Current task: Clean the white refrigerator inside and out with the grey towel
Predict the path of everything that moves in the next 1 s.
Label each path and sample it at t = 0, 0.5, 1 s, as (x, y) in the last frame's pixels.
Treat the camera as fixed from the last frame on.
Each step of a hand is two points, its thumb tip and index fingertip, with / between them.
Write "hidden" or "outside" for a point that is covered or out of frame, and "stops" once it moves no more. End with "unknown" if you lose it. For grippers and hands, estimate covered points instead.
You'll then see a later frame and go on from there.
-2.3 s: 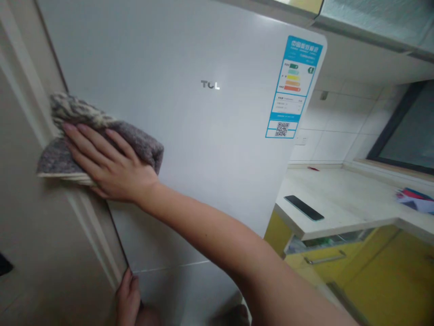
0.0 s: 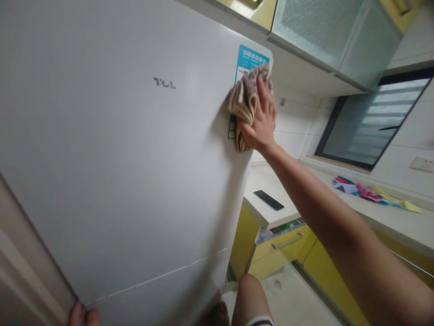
grey towel: (248, 101) outside outside
right hand: (233, 120)/(245, 87) outside outside

